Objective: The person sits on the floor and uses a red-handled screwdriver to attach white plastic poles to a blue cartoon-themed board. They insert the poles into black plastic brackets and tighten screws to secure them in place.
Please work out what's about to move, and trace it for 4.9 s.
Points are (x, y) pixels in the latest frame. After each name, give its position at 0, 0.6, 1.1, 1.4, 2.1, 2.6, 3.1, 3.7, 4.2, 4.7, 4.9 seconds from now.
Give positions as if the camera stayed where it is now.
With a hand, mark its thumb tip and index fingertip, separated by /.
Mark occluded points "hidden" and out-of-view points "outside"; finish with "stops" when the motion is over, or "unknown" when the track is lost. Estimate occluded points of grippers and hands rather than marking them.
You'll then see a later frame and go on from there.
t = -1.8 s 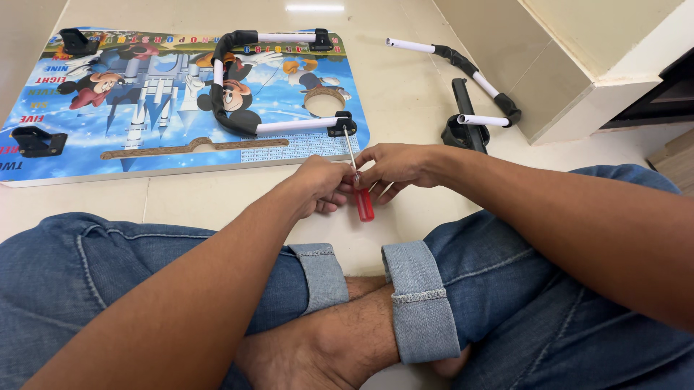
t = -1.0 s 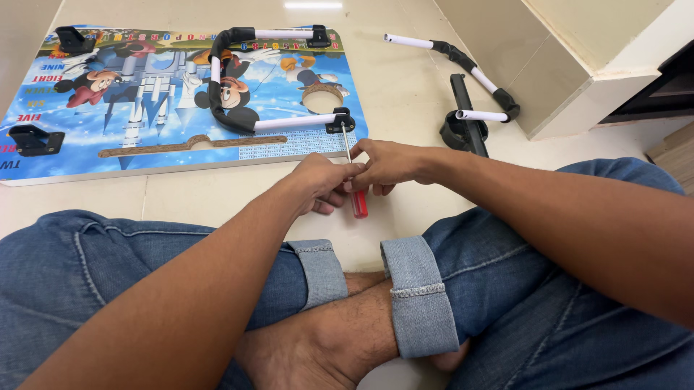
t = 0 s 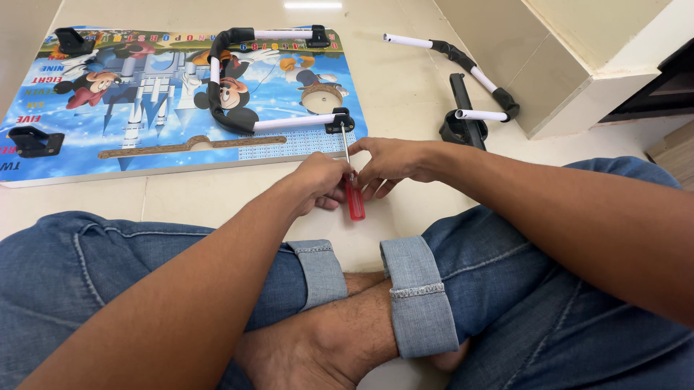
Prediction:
red-handled screwdriver: (351, 178) (350, 177) (355, 176) (353, 176) (351, 177) (355, 176) (355, 178) (337, 191) (339, 190) (385, 173) (376, 141)
left hand: (354, 167)/(354, 182) (354, 176)/(354, 184) (363, 165)/(346, 186) (355, 169)/(356, 183) (353, 169)/(351, 181) (354, 164)/(352, 181) (304, 110)/(303, 104) (286, 99)/(284, 91) (288, 104)/(284, 99) (311, 118)/(307, 124) (331, 140)/(330, 146)
right hand: (357, 186)/(352, 155) (359, 185)/(355, 155) (351, 185)/(355, 156) (357, 184)/(351, 156) (354, 184)/(352, 155) (351, 183)/(352, 157) (345, 186)/(351, 158) (328, 206)/(334, 173) (331, 206)/(340, 173) (382, 175)/(381, 179) (363, 145)/(364, 151)

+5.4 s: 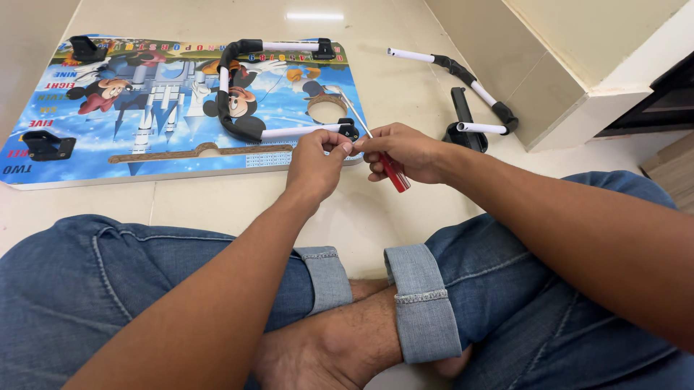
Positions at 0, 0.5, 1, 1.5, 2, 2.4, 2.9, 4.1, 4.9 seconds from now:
red-handled screwdriver: (377, 147) (385, 130) (477, 88) (498, 106) (494, 122) (484, 127) (478, 114) (467, 110) (441, 137)
long black plastic strip: (468, 131) (468, 131) (468, 131) (468, 131) (477, 133) (460, 144) (450, 130) (474, 107) (470, 107)
round black plastic cup holder: (465, 140) (465, 140) (465, 140) (465, 140) (465, 140) (454, 148) (448, 152) stops
right hand: (356, 143)/(361, 155) (360, 139)/(366, 142) (452, 97)/(458, 94) (478, 104)/(483, 108) (474, 139)/(480, 131) (464, 149)/(468, 136) (453, 130)/(460, 117) (462, 114)/(454, 120) (429, 147)/(419, 135)

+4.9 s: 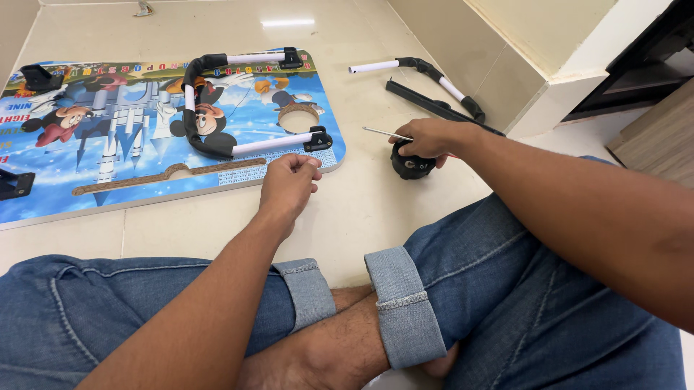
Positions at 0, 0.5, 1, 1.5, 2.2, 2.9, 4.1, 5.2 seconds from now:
red-handled screwdriver: (412, 141) (405, 147) (415, 137) (419, 134) (349, 184) (341, 190) (324, 191) (331, 190)
round black plastic cup holder: (413, 158) (402, 162) (390, 153) stops
left hand: (315, 162)/(320, 168) (316, 163)/(319, 170) (315, 163)/(319, 169) (314, 163)/(319, 170) (322, 180)/(326, 185) (331, 189)/(332, 197) (332, 201)/(340, 217) (339, 191)/(338, 206)
right hand: (402, 152)/(391, 140) (392, 156)/(383, 142) (399, 146)/(394, 136) (417, 141)/(404, 147) (340, 181)/(337, 178) (336, 192)/(331, 179) (337, 187)/(329, 181) (330, 184)/(331, 180)

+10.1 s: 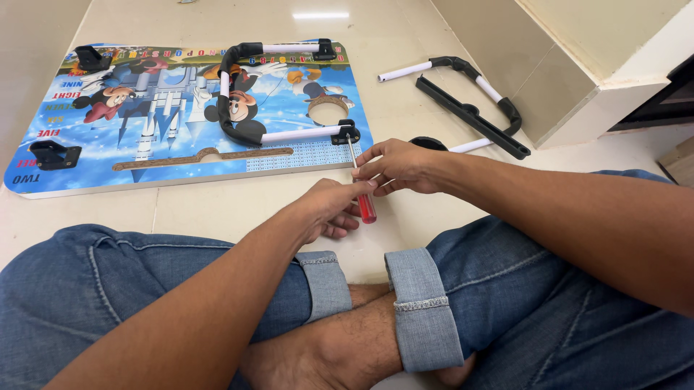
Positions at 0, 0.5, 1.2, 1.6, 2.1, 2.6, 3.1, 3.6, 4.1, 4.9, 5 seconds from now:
left hand: (370, 183)/(364, 206) (360, 179)/(363, 198) (367, 185)/(361, 202) (357, 182)/(358, 200) (354, 182)/(356, 194) (345, 183)/(355, 192) (349, 179)/(357, 188) (351, 177)/(355, 185) (349, 181)/(357, 186) (326, 161)/(315, 157) (312, 143)/(298, 126)
right hand: (356, 174)/(358, 170) (359, 176)/(356, 170) (359, 176)/(357, 171) (357, 168)/(357, 169) (354, 144)/(350, 138) (359, 150)/(345, 139) (355, 144)/(351, 140) (355, 147)/(351, 137) (351, 154)/(350, 151) (359, 152)/(351, 164) (360, 152)/(353, 164)

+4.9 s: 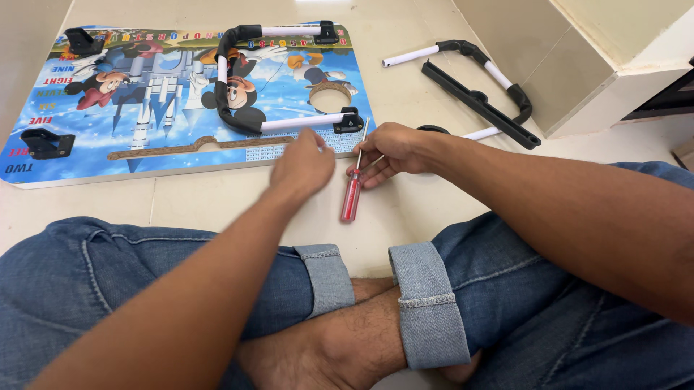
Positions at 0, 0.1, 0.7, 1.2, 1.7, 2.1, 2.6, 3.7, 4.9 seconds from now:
red-handled screwdriver: (356, 174) (358, 175) (363, 173) (366, 170) (369, 166) (380, 175) (373, 186) stops
left hand: (328, 151)/(317, 147) (314, 133)/(299, 114) (316, 172)/(284, 127) (319, 176)/(287, 130) (320, 164)/(289, 127) (306, 168)/(294, 127) (291, 166)/(282, 128) (384, 183)/(374, 199) (379, 180)/(375, 194)
right hand: (363, 142)/(354, 154) (364, 142)/(356, 154) (367, 143)/(361, 155) (373, 139)/(366, 151) (375, 135)/(368, 145) (372, 150)/(373, 162) (361, 165)/(362, 173) (359, 158)/(366, 165) (364, 160)/(363, 178)

